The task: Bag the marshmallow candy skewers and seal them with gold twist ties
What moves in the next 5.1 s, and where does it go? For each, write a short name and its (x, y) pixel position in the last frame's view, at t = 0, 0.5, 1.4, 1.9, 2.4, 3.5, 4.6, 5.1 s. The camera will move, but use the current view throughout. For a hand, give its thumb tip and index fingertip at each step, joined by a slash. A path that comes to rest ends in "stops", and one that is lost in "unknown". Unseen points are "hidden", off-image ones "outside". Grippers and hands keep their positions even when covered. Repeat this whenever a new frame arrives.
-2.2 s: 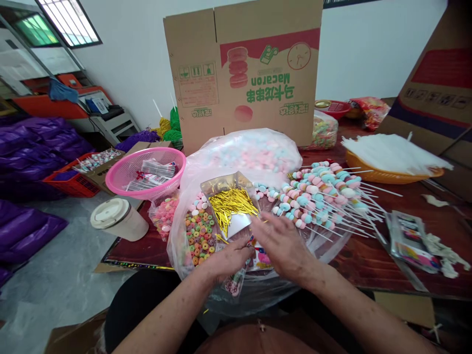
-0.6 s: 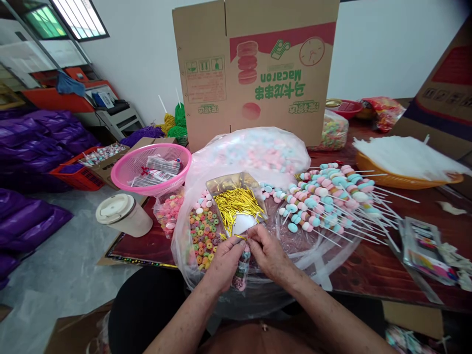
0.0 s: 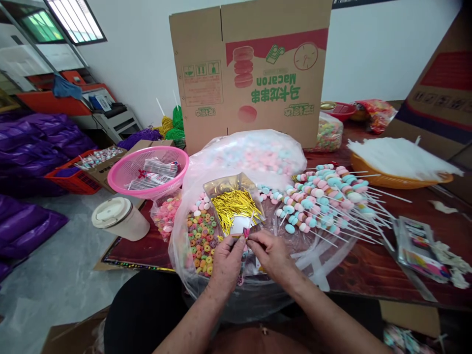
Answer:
bagged marshmallow skewer: (240, 265) (246, 287) (254, 231) (318, 257) hidden hidden hidden hidden
clear printed candy bag: hidden hidden hidden hidden (257, 247) (259, 234) (269, 239) (270, 236)
gold twist tie: (246, 238) (253, 259) hidden hidden hidden hidden hidden hidden
left hand: (247, 238)/(248, 239) (255, 260)/(252, 243) (250, 246)/(254, 238) (283, 272)/(279, 276) (251, 242)/(253, 243) (239, 243)/(248, 240) (253, 242)/(254, 242) (251, 240)/(254, 241)
right hand: (250, 240)/(247, 245) (252, 263)/(254, 274) (247, 257)/(252, 272) (317, 268)/(312, 266) (414, 321)/(406, 315) (320, 208)/(318, 211) (354, 252)/(334, 244) (355, 257)/(335, 248)

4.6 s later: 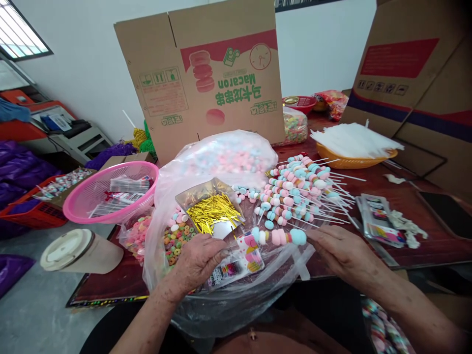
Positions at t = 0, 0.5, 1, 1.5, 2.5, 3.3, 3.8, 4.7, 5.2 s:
pastel marshmallow skewer: (279, 237) (279, 237) (277, 256) (263, 246) (226, 230) (222, 224) (222, 271) (202, 327) (187, 327)
clear printed candy bag: (242, 245) (242, 242) (251, 255) (239, 232) (227, 232) (225, 226) (229, 269) (202, 327) (187, 327)
left hand: (225, 253)/(228, 251) (223, 251)/(229, 250) (232, 247)/(226, 251) (217, 216)/(202, 198) (247, 242)/(249, 244) (250, 262)/(253, 262) (236, 277)/(237, 271) (218, 277)/(210, 278) (227, 307)/(223, 314)
right hand: (318, 241)/(301, 237) (320, 246)/(303, 240) (314, 256)/(300, 257) (288, 260)/(280, 265) (249, 255)/(244, 264) (251, 251)/(246, 259) (252, 263)/(255, 273) (230, 280)/(216, 273) (231, 301)/(232, 303)

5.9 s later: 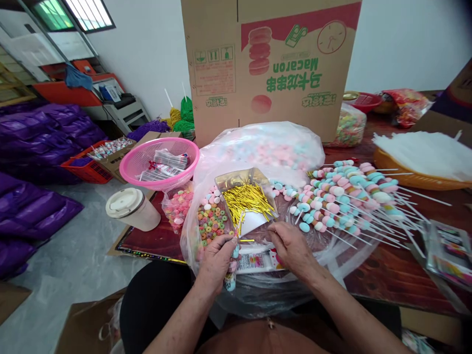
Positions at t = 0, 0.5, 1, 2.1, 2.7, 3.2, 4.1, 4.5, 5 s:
pastel marshmallow skewer: (232, 269) (241, 280) (247, 285) (260, 253) (262, 222) outside hidden hidden hidden
clear printed candy bag: (232, 269) (241, 280) (247, 285) (260, 253) (261, 224) outside hidden hidden hidden
clear printed candy bag: hidden hidden hidden hidden hidden (287, 249) (262, 237) (273, 248) (279, 249)
gold twist tie: (270, 227) (252, 251) (252, 254) hidden hidden hidden hidden hidden hidden
left hand: (239, 238)/(237, 242) (252, 251)/(258, 257) (255, 254)/(255, 269) (226, 225)/(254, 237) (273, 247)/(256, 223) (282, 257)/(281, 236) (263, 241)/(264, 243) (277, 258)/(272, 264) (286, 261)/(281, 262)
right hand: (268, 233)/(265, 237) (250, 249)/(260, 263) (256, 255)/(259, 260) (264, 255)/(273, 272) (257, 245)/(267, 269) (440, 308)/(426, 303) (273, 243)/(272, 238) (285, 255)/(288, 261) (295, 253)/(304, 272)

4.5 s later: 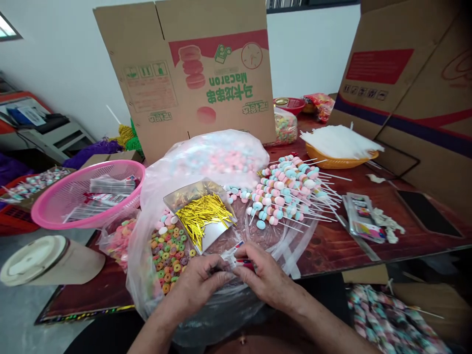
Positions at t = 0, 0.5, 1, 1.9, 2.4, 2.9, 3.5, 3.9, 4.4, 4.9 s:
pastel marshmallow skewer: hidden hidden hidden (247, 268) (234, 270) (231, 278) (223, 287) (223, 287) (214, 301) (212, 310)
clear printed candy bag: (232, 259) (236, 258) (221, 250) (231, 271) (232, 269) (234, 276) (226, 285) (231, 282) (220, 295) (216, 305)
left hand: (230, 270)/(227, 278) (238, 271)/(235, 274) (202, 264)/(209, 261) (241, 296)/(235, 265) (244, 296)/(241, 242) (241, 308)/(233, 284) (217, 323)/(222, 301) (247, 312)/(245, 291) (227, 290)/(227, 302) (224, 270)/(227, 269)
right hand: (235, 266)/(238, 271) (241, 261)/(253, 277) (273, 208)/(273, 211) (280, 262)/(272, 268) (255, 274)/(254, 281) (266, 263)/(268, 271) (259, 270)/(263, 279) (250, 276)/(253, 284) (250, 267)/(254, 275) (238, 259)/(237, 250)

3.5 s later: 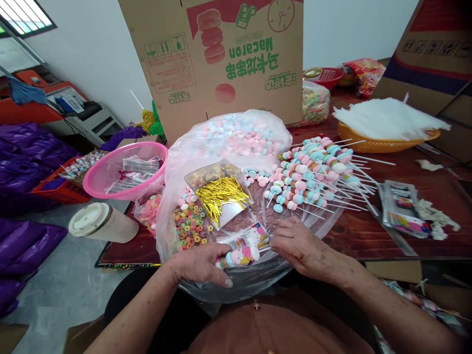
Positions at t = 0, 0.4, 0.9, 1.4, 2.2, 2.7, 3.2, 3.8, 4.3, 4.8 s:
pastel marshmallow skewer: (238, 258) (238, 258) (230, 268) (227, 275) (230, 286) (226, 284) (209, 282) (191, 279) (186, 281) (215, 261)
clear printed candy bag: (240, 258) (245, 256) (235, 265) (229, 273) (232, 283) (226, 282) (209, 280) (191, 279) (186, 281) (215, 261)
left hand: (233, 285)/(237, 270) (260, 281)/(259, 264) (242, 260)/(242, 270) (239, 244)/(243, 244) (246, 265)/(247, 263) (242, 256)/(242, 270) (237, 274)/(240, 270) (196, 249)/(197, 249) (190, 251)/(191, 252) (216, 233)/(216, 233)
right hand: (274, 247)/(277, 256) (264, 251)/(267, 259) (265, 243)/(269, 251) (253, 235)/(253, 228) (249, 247)/(250, 259) (248, 247)/(234, 236) (244, 277)/(251, 287) (224, 235)/(226, 239) (220, 234)/(218, 237) (227, 239)/(229, 245)

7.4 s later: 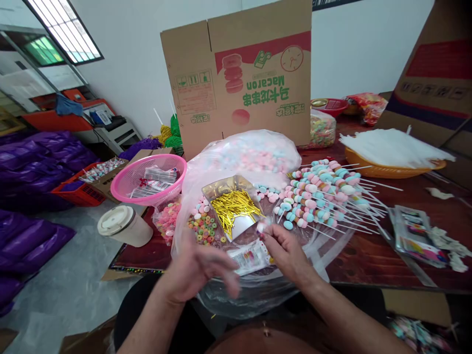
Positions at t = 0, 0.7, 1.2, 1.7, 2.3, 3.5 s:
pastel marshmallow skewer: (262, 229) (245, 274) (311, 257) hidden hidden hidden
clear printed candy bag: (262, 229) (245, 274) (312, 258) hidden hidden hidden
clear printed candy bag: (247, 258) (247, 258) (247, 258) (256, 246) (254, 234) (256, 237)
left hand: (204, 230)/(231, 240) (253, 260)/(251, 264) unknown
right hand: (253, 250)/(258, 262) (253, 265)/(254, 269) (365, 300)/(360, 304) (434, 294)/(425, 280) (258, 234)/(259, 237) (266, 223)/(273, 244)

